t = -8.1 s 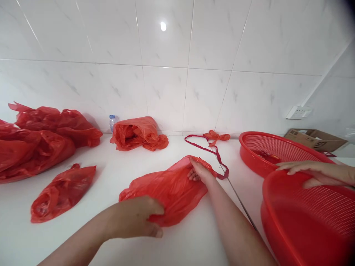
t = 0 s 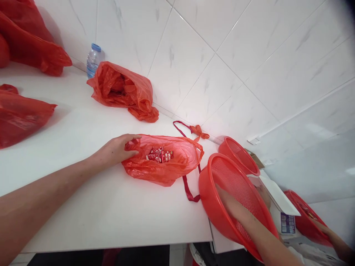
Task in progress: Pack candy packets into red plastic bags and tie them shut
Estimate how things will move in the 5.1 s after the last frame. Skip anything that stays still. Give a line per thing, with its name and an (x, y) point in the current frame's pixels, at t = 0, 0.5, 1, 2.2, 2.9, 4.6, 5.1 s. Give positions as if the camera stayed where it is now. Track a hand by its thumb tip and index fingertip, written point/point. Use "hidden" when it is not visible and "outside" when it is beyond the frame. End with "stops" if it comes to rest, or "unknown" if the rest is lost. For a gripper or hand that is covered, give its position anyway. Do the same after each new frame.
red plastic bag: (162, 161) (163, 162) (163, 162) (164, 161) (163, 154) (181, 186) (199, 163)
red mesh basket: (236, 203) (236, 203) (236, 203) (245, 202) (257, 207) stops
left hand: (138, 151)/(141, 137) (138, 152)/(142, 138) (137, 151)/(141, 137) (132, 145)/(140, 132) (121, 150)/(137, 147) (193, 140)/(188, 139) (160, 6)/(167, 7)

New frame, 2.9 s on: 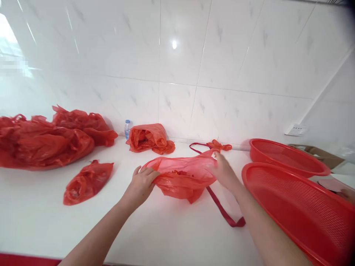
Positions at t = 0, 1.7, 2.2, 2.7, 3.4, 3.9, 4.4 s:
red plastic bag: (182, 176) (200, 200) (193, 173) (171, 183) (181, 169) (184, 178) (180, 182)
left hand: (150, 180)/(160, 176) (194, 157)/(192, 158) (144, 109)/(148, 106) (118, 185)/(117, 163) (167, 162)/(167, 159) (168, 167)/(171, 166) (180, 169)/(180, 173)

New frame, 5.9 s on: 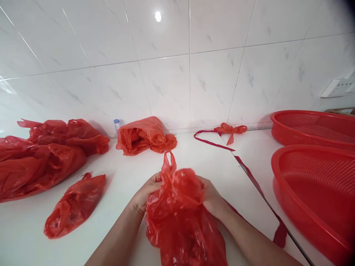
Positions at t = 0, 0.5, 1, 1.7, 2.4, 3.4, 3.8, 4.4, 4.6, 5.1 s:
red plastic bag: (183, 218) (193, 208) (195, 220) (194, 224) (201, 233) (204, 242) (204, 239) (206, 230) (210, 217) (202, 206)
left hand: (170, 183)/(170, 179) (162, 175)/(158, 176) (162, 172)/(164, 171) (165, 173)/(171, 187) (193, 201)/(186, 173) (190, 189)/(191, 184) (190, 194)/(188, 189) (184, 192)/(188, 197) (185, 198)/(189, 204) (173, 183)/(170, 186)
right hand: (186, 188)/(185, 180) (211, 172)/(200, 166) (208, 172)/(199, 175) unknown

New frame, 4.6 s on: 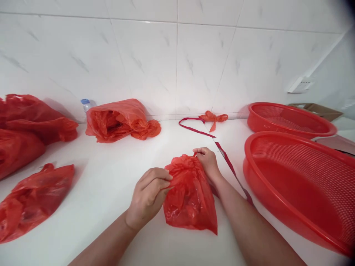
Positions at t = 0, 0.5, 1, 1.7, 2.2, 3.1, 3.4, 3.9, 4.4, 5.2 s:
red plastic bag: (190, 197) (183, 189) (155, 177) (152, 176) (152, 177) (143, 177) (150, 176) (73, 193) (62, 192) (62, 192)
dark red ribbon: (226, 157) (226, 157) (226, 171) (182, 135) (187, 125) (191, 124) stops
small crumpled red plastic bag: (149, 129) (149, 129) (149, 129) (149, 129) (149, 129) (149, 129) (149, 129) (149, 129) (149, 129) (155, 151)
left hand: (166, 183)/(170, 189) (154, 170)/(151, 173) (124, 153)/(121, 153) (122, 155)/(123, 157) (125, 153)/(127, 156) (117, 154)/(111, 147) (162, 181)/(159, 162) (77, 194)/(85, 179) (129, 184)/(136, 180) (149, 162)/(151, 158)
right hand: (198, 154)/(193, 151) (197, 157)/(195, 148) (235, 206)/(231, 197) (168, 127)/(167, 129) (196, 127)/(197, 122) (186, 143)/(188, 139) (182, 152)/(184, 146) (169, 153)/(168, 148) (144, 148)/(143, 134) (172, 156)/(167, 155)

